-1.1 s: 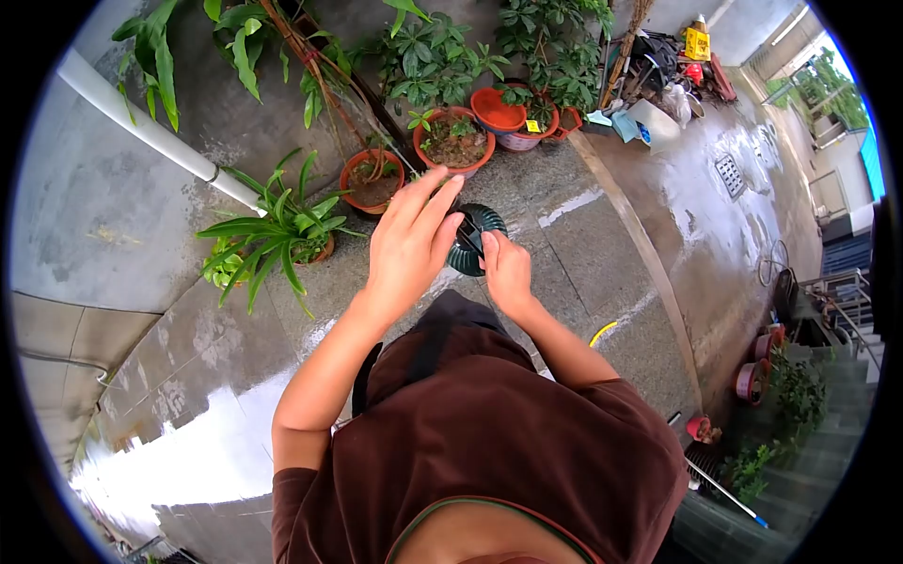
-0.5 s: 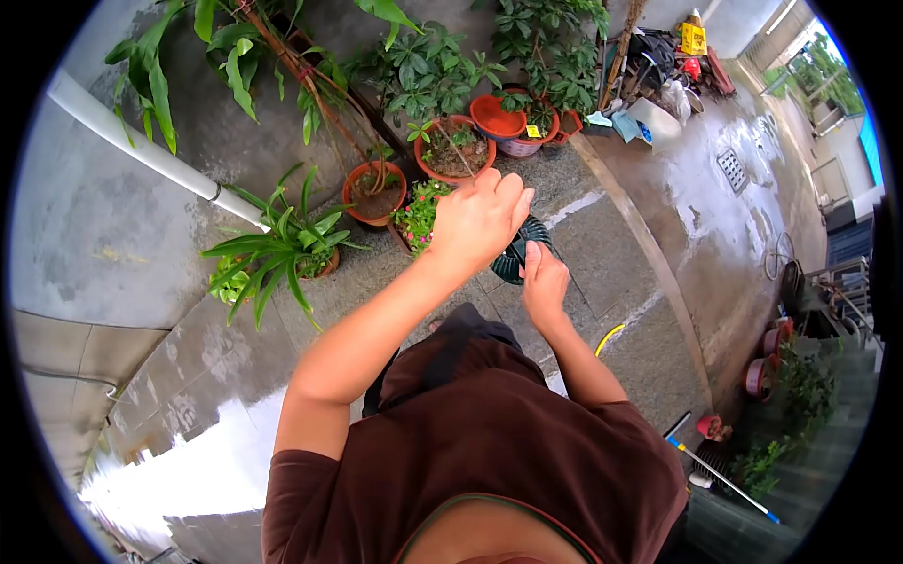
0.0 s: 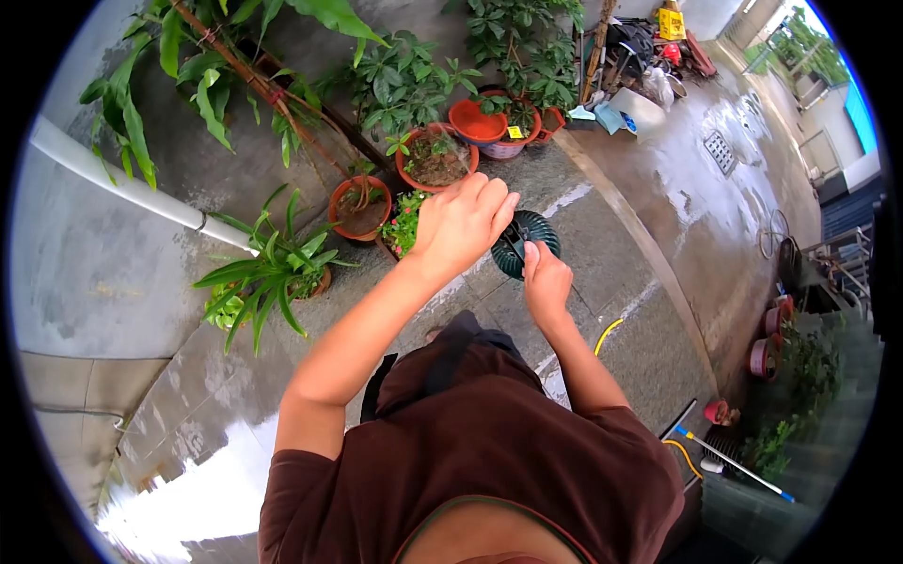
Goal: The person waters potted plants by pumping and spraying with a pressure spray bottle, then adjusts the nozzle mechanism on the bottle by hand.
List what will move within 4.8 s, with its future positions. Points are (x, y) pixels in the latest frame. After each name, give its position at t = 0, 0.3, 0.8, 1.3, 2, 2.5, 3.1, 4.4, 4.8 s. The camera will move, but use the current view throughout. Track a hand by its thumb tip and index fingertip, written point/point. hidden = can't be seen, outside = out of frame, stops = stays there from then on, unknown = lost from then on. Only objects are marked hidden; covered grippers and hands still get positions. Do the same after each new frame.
dark green ribbed pressure spray bottle: (523, 244) (523, 233) (534, 230) (567, 207) (567, 204) (547, 220) (443, 280) (337, 299) (326, 304)
left hand: (510, 197)/(491, 203) (500, 190)/(485, 202) (513, 195)/(510, 151) (511, 243)/(522, 216) (512, 267)/(521, 248) (545, 260)/(557, 214) (413, 218)/(399, 208) (278, 291)/(263, 283) (273, 304)/(245, 294)
right hand: (526, 243)/(529, 259) (519, 237)/(520, 249) (542, 222)/(540, 238) (600, 191)/(584, 210) (609, 192)/(588, 205) (583, 212)/(562, 229) (463, 259)/(473, 277) (349, 270)/(368, 280) (331, 271)/(349, 280)

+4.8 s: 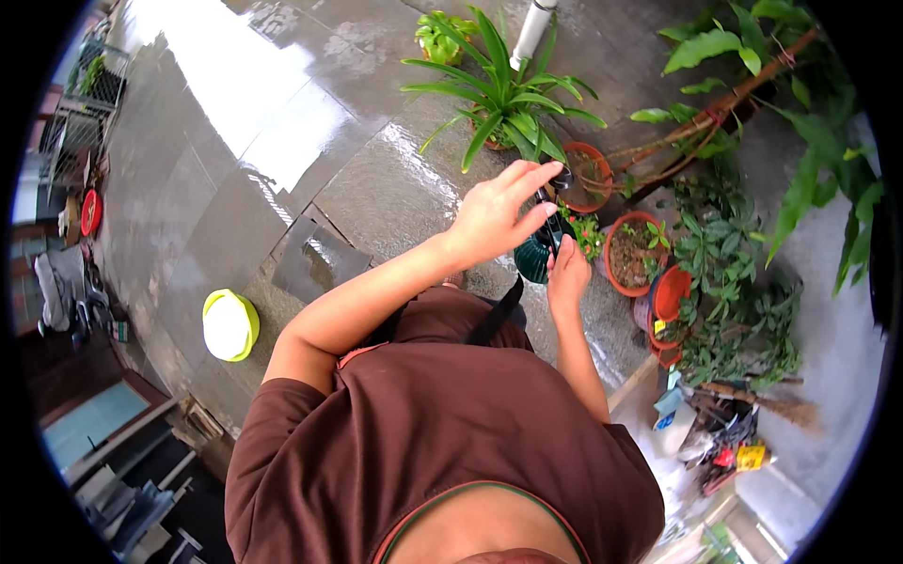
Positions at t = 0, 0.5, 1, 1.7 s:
dark green ribbed pressure spray bottle: (539, 254) (470, 197) (319, 123) (172, 161)
left hand: (550, 209)/(558, 166) (457, 133)/(461, 100) (279, 68)/(279, 46) (136, 148)/(130, 144)
right hand: (565, 236)/(553, 251) (512, 180)/(505, 198) (375, 99)/(373, 126) (185, 147)/(197, 143)

